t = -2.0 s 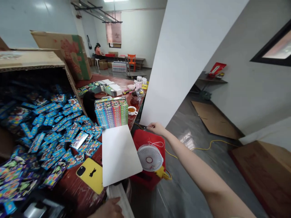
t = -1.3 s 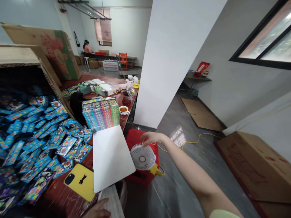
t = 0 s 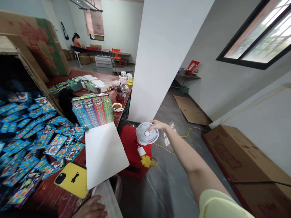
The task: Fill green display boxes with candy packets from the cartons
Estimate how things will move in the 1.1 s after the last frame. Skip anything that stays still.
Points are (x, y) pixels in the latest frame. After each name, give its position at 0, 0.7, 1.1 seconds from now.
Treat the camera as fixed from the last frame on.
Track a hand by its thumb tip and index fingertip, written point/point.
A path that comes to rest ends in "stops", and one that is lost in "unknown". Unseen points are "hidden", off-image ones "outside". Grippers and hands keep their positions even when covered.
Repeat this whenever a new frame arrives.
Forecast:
small white desk fan: (147, 133) (152, 138) (152, 139)
right hand: (148, 131)/(147, 127) (153, 136)/(151, 132) (152, 137)/(150, 132)

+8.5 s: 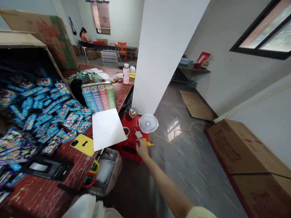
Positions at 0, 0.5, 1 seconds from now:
right hand: (136, 143)/(136, 139) (147, 146)/(146, 139) (113, 179)/(110, 170)

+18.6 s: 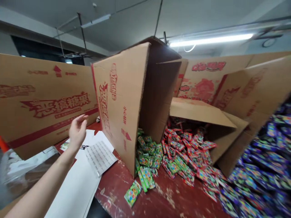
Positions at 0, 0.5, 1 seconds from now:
left hand: (86, 121)/(84, 117) outside outside

